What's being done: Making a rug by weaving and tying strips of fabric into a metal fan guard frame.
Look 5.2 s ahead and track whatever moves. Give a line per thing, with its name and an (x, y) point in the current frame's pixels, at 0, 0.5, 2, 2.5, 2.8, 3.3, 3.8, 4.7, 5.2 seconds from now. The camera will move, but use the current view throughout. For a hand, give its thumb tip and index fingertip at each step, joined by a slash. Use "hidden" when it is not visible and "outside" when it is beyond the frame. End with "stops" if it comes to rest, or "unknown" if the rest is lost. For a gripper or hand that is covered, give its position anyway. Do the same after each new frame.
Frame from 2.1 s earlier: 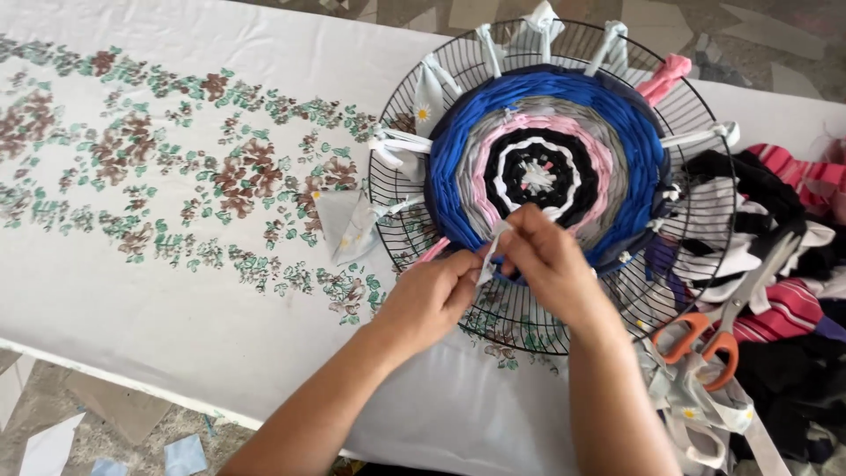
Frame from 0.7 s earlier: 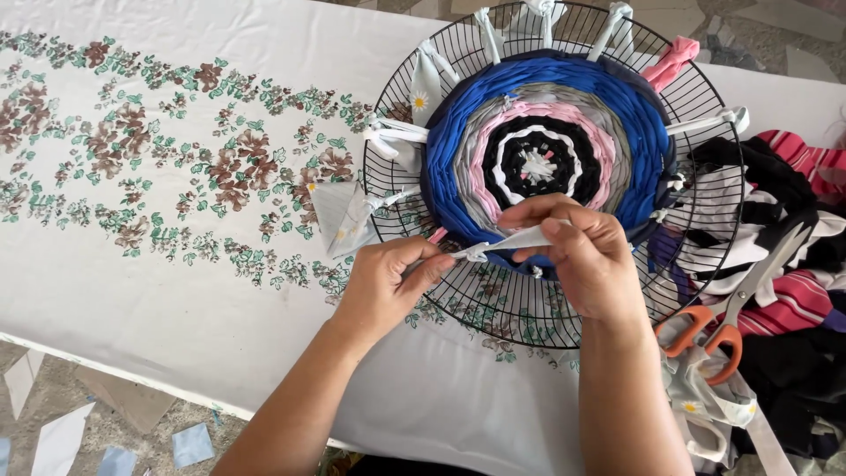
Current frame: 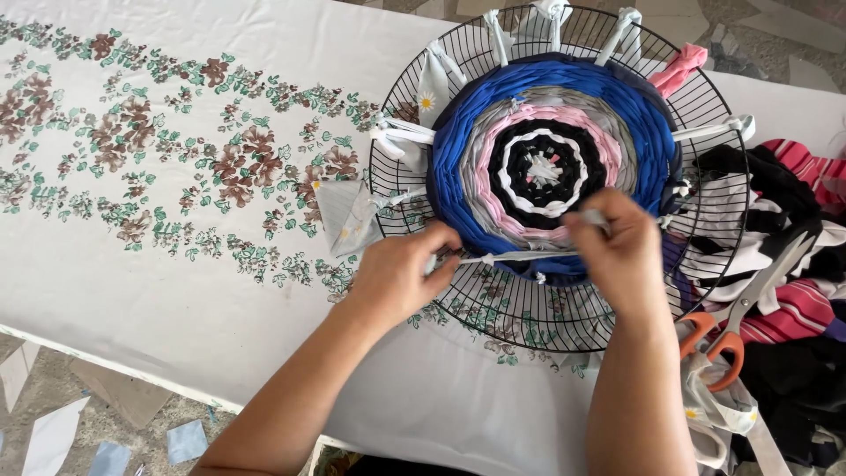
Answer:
pale blue fabric strip: (492, 258) (493, 263) (497, 254) (470, 259) (475, 260) (490, 254) (470, 264) (489, 255) (487, 258)
left hand: (457, 259)/(448, 253) (469, 265)/(452, 269) (493, 267)/(490, 240) (467, 235)/(469, 231) (456, 234)/(456, 262) (480, 271)/(485, 262) (468, 244)/(467, 262) (464, 252)/(449, 256) (457, 261)/(442, 279)
right hand: (583, 211)/(591, 233) (512, 263)/(529, 259) (521, 249)/(526, 267) (462, 305)/(479, 289) (486, 306)/(480, 321) (490, 216)/(479, 227) (469, 273)/(475, 262) (568, 198)/(577, 234) (513, 256)/(526, 256)

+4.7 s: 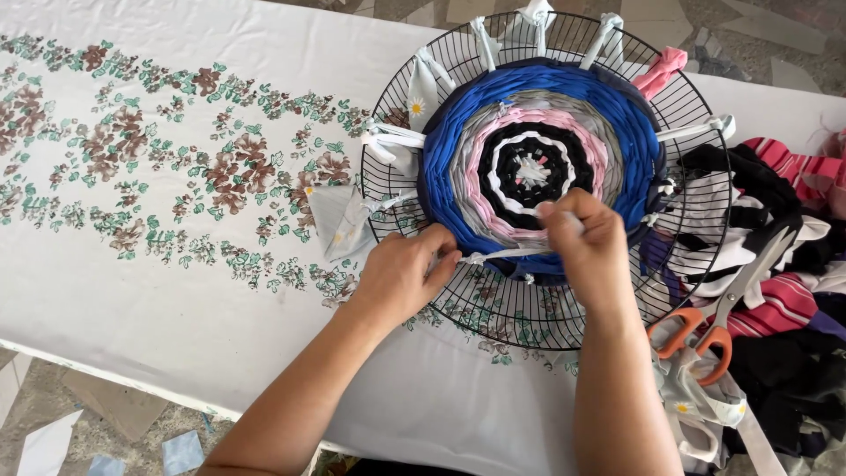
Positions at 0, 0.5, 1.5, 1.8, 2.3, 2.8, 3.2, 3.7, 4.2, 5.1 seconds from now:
orange-handled scissors: (720, 305) (720, 305) (720, 305) (720, 305) (720, 305) (726, 300) (766, 326) (512, 369) (485, 326) (491, 325)
pale blue fabric strip: (484, 257) (481, 259) (461, 305) (461, 305) (462, 310) (465, 270) (466, 265) (445, 245) (459, 261) (458, 261)
left hand: (459, 254)/(445, 258) (452, 263)/(437, 280) (483, 257)/(450, 253) (490, 277)/(459, 269) (469, 269)/(464, 267) (463, 268)/(457, 265) (461, 262)/(455, 268) (447, 240)/(452, 259) (455, 260)/(468, 250) (454, 260)/(460, 265)
right hand: (561, 199)/(570, 234) (508, 257)/(520, 257) (520, 279)/(526, 271) (523, 253)/(532, 246) (697, 271)/(711, 267) (684, 326)/(714, 353) (703, 357)/(712, 351) (579, 399)/(532, 385) (551, 349)/(486, 343) (525, 336)/(499, 352)

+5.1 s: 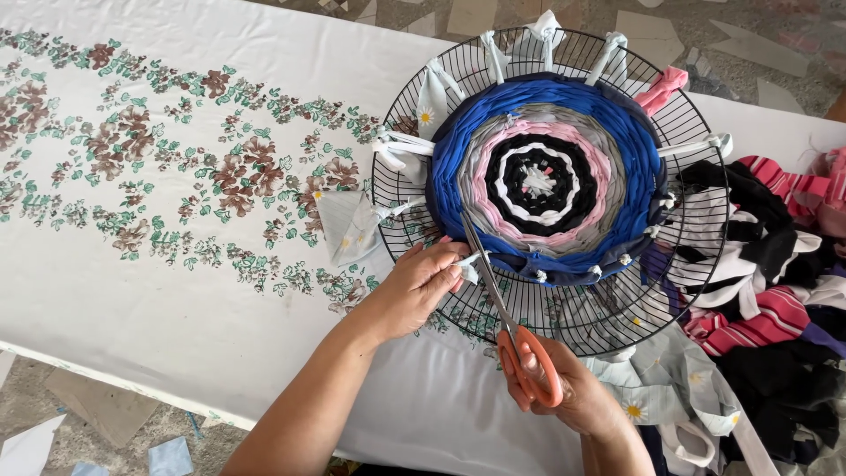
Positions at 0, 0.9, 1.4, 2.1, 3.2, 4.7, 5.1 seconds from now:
black wire fan guard with woven rug: (543, 180) (543, 180) (543, 180) (541, 187) (540, 202) stops
orange-handled scissors: (510, 327) (587, 255) (832, 281) (623, 247) (621, 216) (617, 201) (617, 201)
pale blue fabric strip: (468, 268) (517, 275) (693, 352) hidden hidden hidden hidden
pink fabric strip: (439, 260) (439, 260) (439, 260) (444, 265) (489, 357) (522, 348) (526, 340)
left hand: (456, 268)/(460, 274) (492, 282)/(495, 273) (662, 358)/(678, 330) (431, 267)/(413, 266) (480, 360)/(478, 350) (496, 355)/(495, 348) (489, 364)/(491, 354)
right hand: (526, 342)/(497, 359) (529, 303)/(563, 301) (725, 305)/(746, 307) (613, 266)/(630, 277) (644, 245)/(657, 226) (522, 386)/(517, 371) (523, 371)/(515, 353)

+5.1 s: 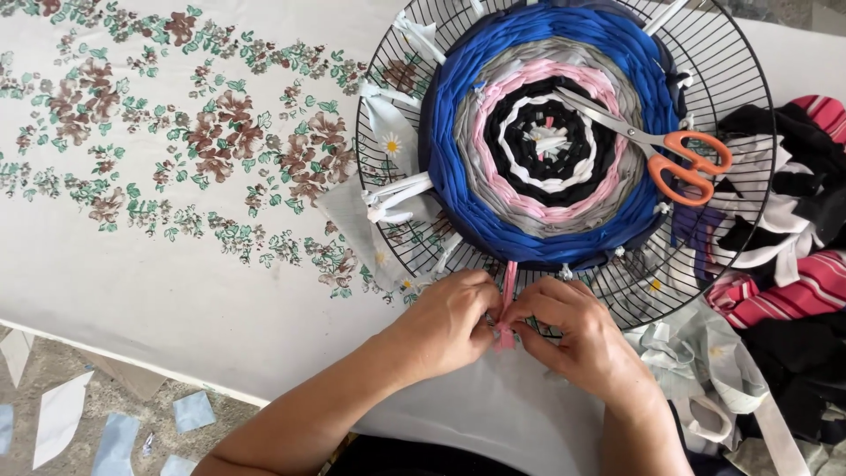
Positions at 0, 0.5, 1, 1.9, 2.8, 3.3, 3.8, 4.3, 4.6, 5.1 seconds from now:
left hand: (487, 329)/(488, 318) (488, 320)/(493, 317) (507, 336)/(505, 318) (506, 336)/(502, 326) (507, 321)/(497, 314) (506, 341)/(521, 308) (500, 298)/(496, 293) (503, 340)/(487, 326) (507, 334)/(500, 334) (497, 329)/(497, 328)
right hand: (522, 337)/(513, 319) (528, 337)/(518, 325) (521, 303)/(509, 283) (523, 309)/(519, 296) (534, 297)/(534, 284) (522, 319)/(517, 301) (535, 326)/(528, 304) (532, 318)/(532, 307) (533, 319)/(531, 308) (518, 341)/(518, 322)

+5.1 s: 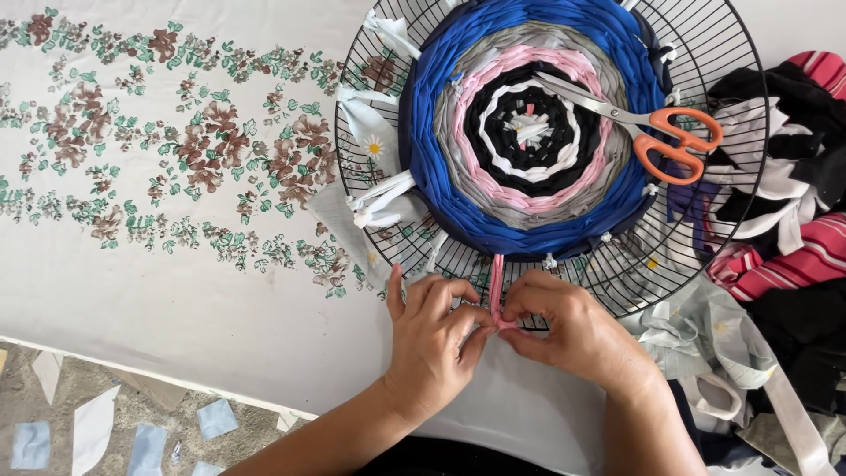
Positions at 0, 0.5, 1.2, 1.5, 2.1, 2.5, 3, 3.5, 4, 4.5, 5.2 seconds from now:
pink fabric strip: (498, 317) (493, 318) (490, 314) (490, 317) (494, 311) (487, 305) (487, 295) (486, 293) (484, 290) (486, 302) (488, 297)
left hand: (486, 329)/(485, 328) (477, 329)/(478, 321) (489, 325)/(477, 318) (485, 324)/(473, 313) (489, 323)/(484, 310) (481, 313)/(468, 305) (487, 306)/(476, 290) (482, 299)/(475, 287) (488, 309)/(485, 290) (480, 296)/(475, 292) (485, 305)/(478, 294)
right hand: (508, 339)/(507, 320) (509, 340)/(505, 325) (520, 320)/(520, 307) (521, 309)/(520, 298) (518, 317)/(514, 301) (501, 311)/(496, 301) (495, 307)/(500, 292) (508, 306)/(508, 296) (507, 294)/(503, 284) (495, 292)/(482, 258) (501, 286)/(497, 271)

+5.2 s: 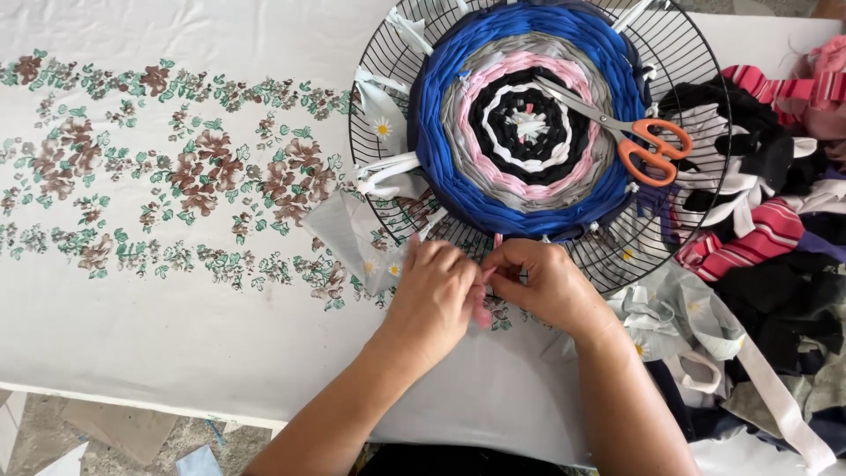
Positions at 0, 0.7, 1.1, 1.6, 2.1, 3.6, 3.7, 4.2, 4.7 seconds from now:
pink fabric strip: (482, 291) (485, 285) (487, 282) (492, 286) (490, 308) (486, 287) (486, 288) (487, 299) (480, 287)

